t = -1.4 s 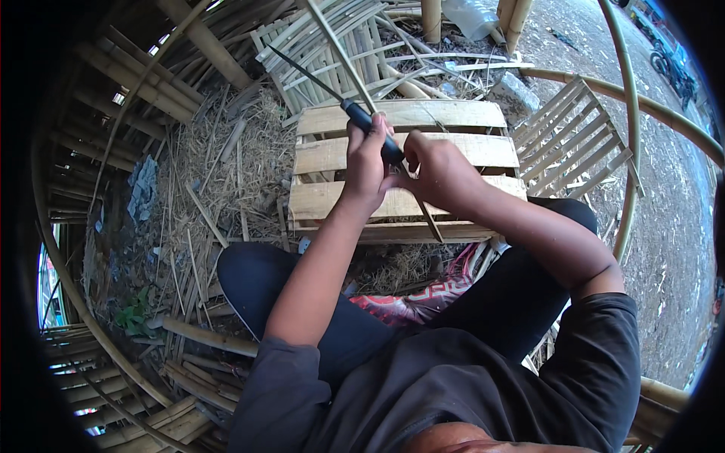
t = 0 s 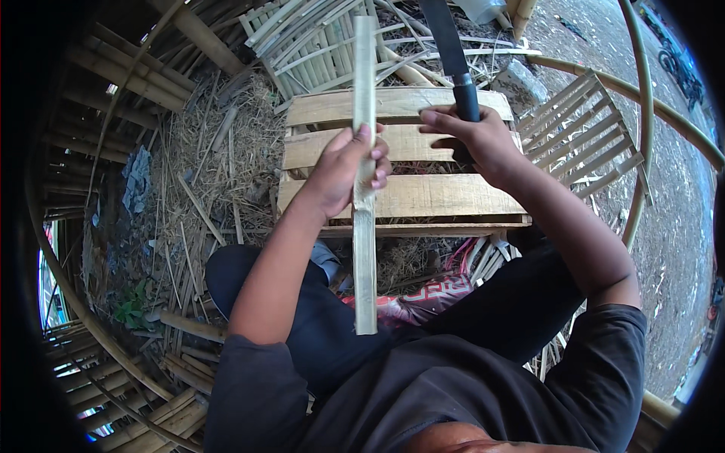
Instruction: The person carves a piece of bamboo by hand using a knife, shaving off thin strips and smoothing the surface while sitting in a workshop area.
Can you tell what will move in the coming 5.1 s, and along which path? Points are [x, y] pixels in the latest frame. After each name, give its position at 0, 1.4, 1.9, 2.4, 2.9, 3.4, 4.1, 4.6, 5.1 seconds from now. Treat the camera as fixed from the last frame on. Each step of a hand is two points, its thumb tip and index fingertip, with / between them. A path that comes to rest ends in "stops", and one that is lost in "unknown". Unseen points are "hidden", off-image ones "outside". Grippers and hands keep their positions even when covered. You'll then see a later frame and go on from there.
flat bamboo strip with a node: [364, 176] [379, 173] [386, 189] [397, 189] [393, 181] [389, 184] [380, 168] [396, 113] [416, 94]
black-handled knife: [458, 66] [385, 144] [448, 100] [504, 83] [389, 150] [420, 132] [526, 89] [391, 82] [475, 135]
left hand: [369, 123]/[384, 132] [372, 185]/[385, 205] [380, 200]/[386, 219] [387, 211]/[391, 235] [389, 199]/[393, 222] [384, 201]/[390, 224] [373, 195]/[378, 216] [410, 189]/[407, 182] [319, 137]/[355, 149]
right hand: [426, 118]/[432, 125] [434, 161]/[443, 163] [478, 112]/[485, 118] [512, 97]/[515, 104] [419, 164]/[448, 171] [440, 140]/[464, 158] [523, 87]/[539, 113] [389, 140]/[418, 151] [470, 173]/[487, 161]

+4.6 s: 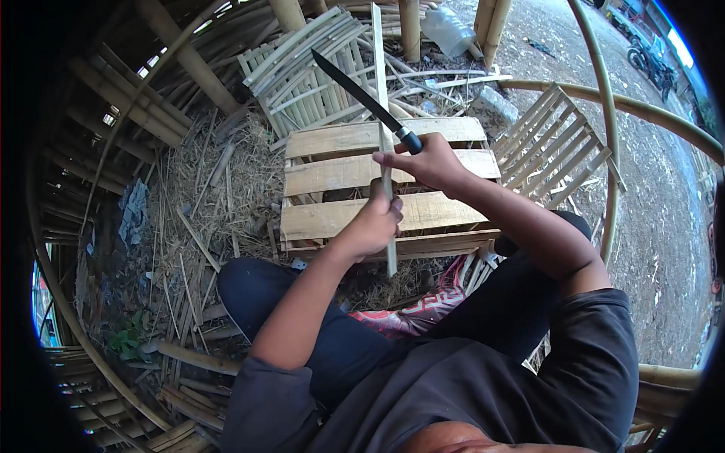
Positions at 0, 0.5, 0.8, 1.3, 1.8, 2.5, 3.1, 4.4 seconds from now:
flat bamboo strip with a node: [384, 138] [400, 118] [381, 224] [337, 174] [369, 184] [361, 184] [371, 179] [375, 178]
black-handled knife: [379, 112] [448, 145] [407, 232] [426, 132] [364, 167] [373, 164] [364, 171] [378, 151]
left hand: [400, 201]/[398, 197] [325, 157]/[353, 167] [337, 165]/[372, 208] [336, 176]/[351, 177] [366, 172]/[380, 185] [360, 176]/[369, 192] [372, 174]/[380, 188] [376, 174]/[384, 188]
right hand: [380, 160]/[404, 168] [448, 175]/[460, 166] [455, 211]/[435, 201] [428, 145]/[437, 134] [393, 173]/[414, 180] [395, 166]/[416, 171] [392, 168]/[411, 175] [402, 159]/[422, 166]

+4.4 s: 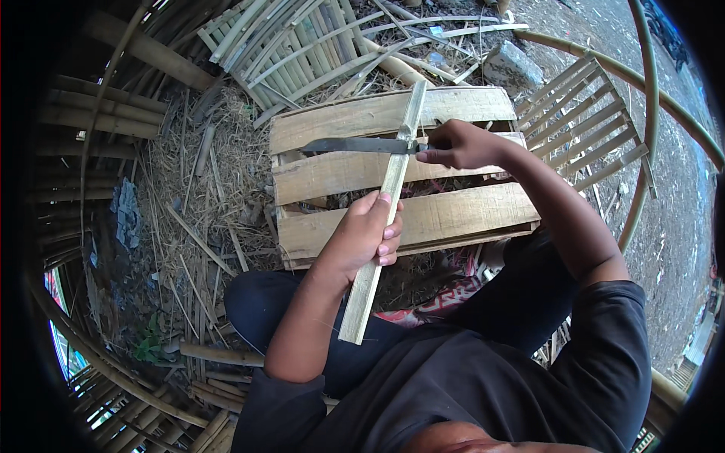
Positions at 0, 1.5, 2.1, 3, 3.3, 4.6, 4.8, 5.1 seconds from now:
flat bamboo strip with a node: [389, 198] [400, 193] [362, 189] [376, 186] [383, 199] [378, 207] [381, 215] [370, 208]
black-handled knife: [387, 146] [439, 118] [473, 90] [452, 76] [403, 121] [399, 134] [441, 99] [434, 89]
left hand: [390, 194]/[401, 210] [399, 195]/[410, 210] [361, 179]/[375, 192] [372, 182]/[383, 199] [379, 190]/[388, 209] [372, 208]/[381, 229] [369, 213]/[379, 238] [366, 210]/[374, 236]
right hand: [420, 160]/[443, 162] [423, 131]/[440, 137] [456, 95]/[463, 103] [454, 80]/[466, 105] [423, 130]/[446, 147] [418, 139]/[442, 145] [448, 106]/[470, 124] [439, 94]/[458, 123]

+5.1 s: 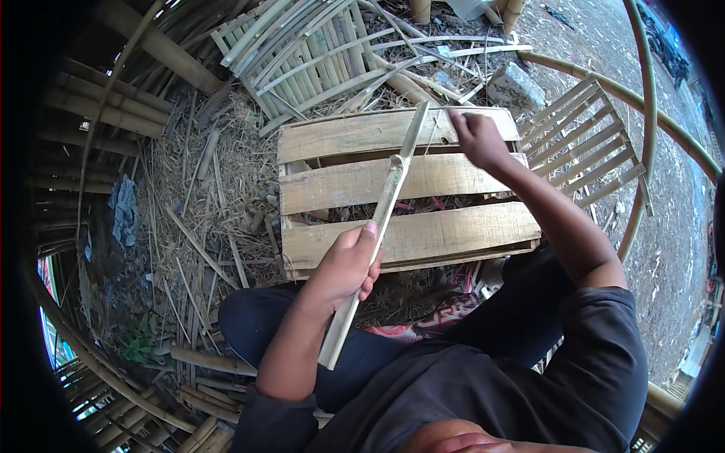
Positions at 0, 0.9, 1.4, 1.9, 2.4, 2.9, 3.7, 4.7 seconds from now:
flat bamboo strip with a node: [379, 221] [375, 157] [424, 129] [432, 132] [413, 175] [399, 202] [391, 201] [378, 205]
black-handled knife: [444, 108] [410, 100] [444, 88] [439, 96] [426, 175] [432, 135] [421, 136] [449, 110]
left hand: [376, 222]/[382, 248] [374, 181]/[384, 184] [444, 216]/[420, 165] [443, 213]/[425, 158] [316, 165]/[373, 205] [391, 222]/[404, 224] [382, 220]/[396, 233] [367, 232]/[387, 243]
right hand: [449, 113]/[465, 142] [414, 137]/[418, 146] [428, 165]/[438, 151] [438, 158]/[442, 150] [475, 158]/[455, 146] [447, 157]/[459, 158] [435, 147]/[455, 161] [459, 115]/[472, 140]

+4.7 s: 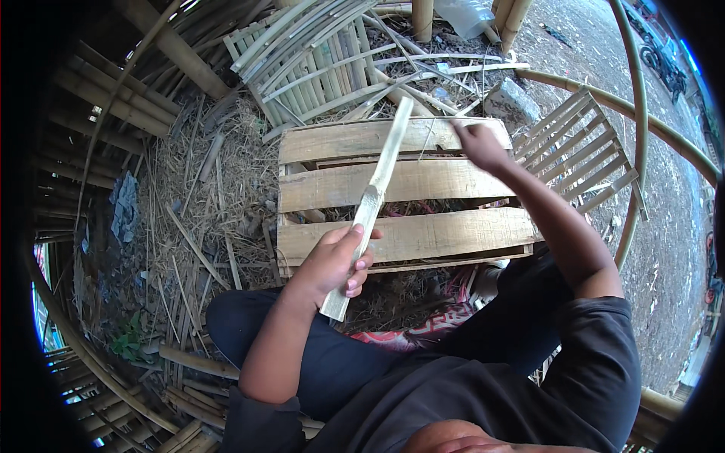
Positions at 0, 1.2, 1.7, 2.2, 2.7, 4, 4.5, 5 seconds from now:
flat bamboo strip with a node: [372, 200] [378, 216] [377, 208] [357, 190] [378, 190] [385, 209] [389, 207] [389, 205]
black-handled knife: [444, 118] [432, 151] [411, 158] [428, 119] [443, 96] [414, 146] [438, 132] [448, 129]
left hand: [360, 225]/[379, 239] [361, 243]/[370, 263] [368, 236]/[378, 254] [344, 221]/[362, 236] [358, 218]/[372, 243] [368, 233]/[361, 251] stops
right hand: [453, 122]/[466, 148] [442, 154]/[461, 176] [434, 157]/[453, 170] [441, 131]/[464, 156] [465, 111]/[473, 131] [426, 151]/[452, 172] [437, 144]/[460, 166] [441, 143]/[464, 169]

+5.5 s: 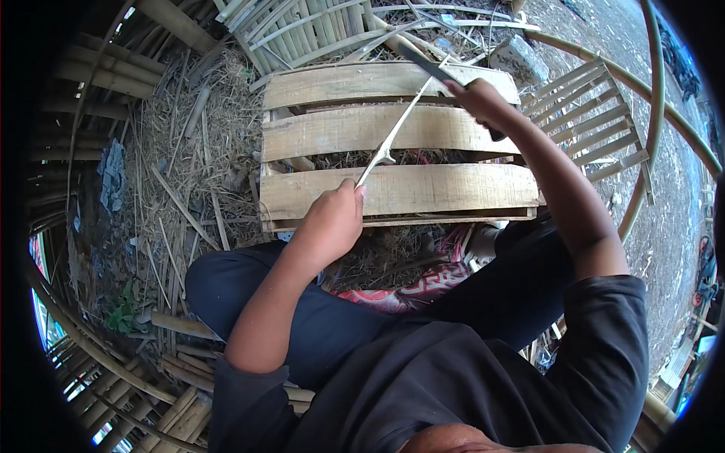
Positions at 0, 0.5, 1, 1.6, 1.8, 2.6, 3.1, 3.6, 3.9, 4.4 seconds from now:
flat bamboo strip with a node: [378, 156] [377, 158] [375, 156] [377, 153] [380, 154] [386, 154] [357, 135] [365, 108] [406, 93] [405, 108]
black-handled knife: [442, 77] [426, 87] [411, 99] [414, 97] [390, 119] [386, 127] [404, 90] [458, 41] [410, 48] [436, 110]
left hand: [363, 188]/[352, 202] [361, 193]/[350, 203] [359, 190]/[349, 199] [360, 188]/[349, 197] [364, 186]/[353, 194] [368, 188]/[358, 197] [343, 169]/[340, 185] [365, 150]/[351, 156] [401, 164]/[380, 151] [317, 107]/[376, 152]
right hand: [442, 89]/[467, 115] [433, 91]/[458, 116] [433, 101]/[452, 123] [430, 109]/[444, 129] [412, 132]/[431, 144] [394, 125]/[431, 154] [424, 93]/[467, 134] [442, 63]/[459, 91] [406, 97]/[416, 103] [470, 95]/[457, 77]

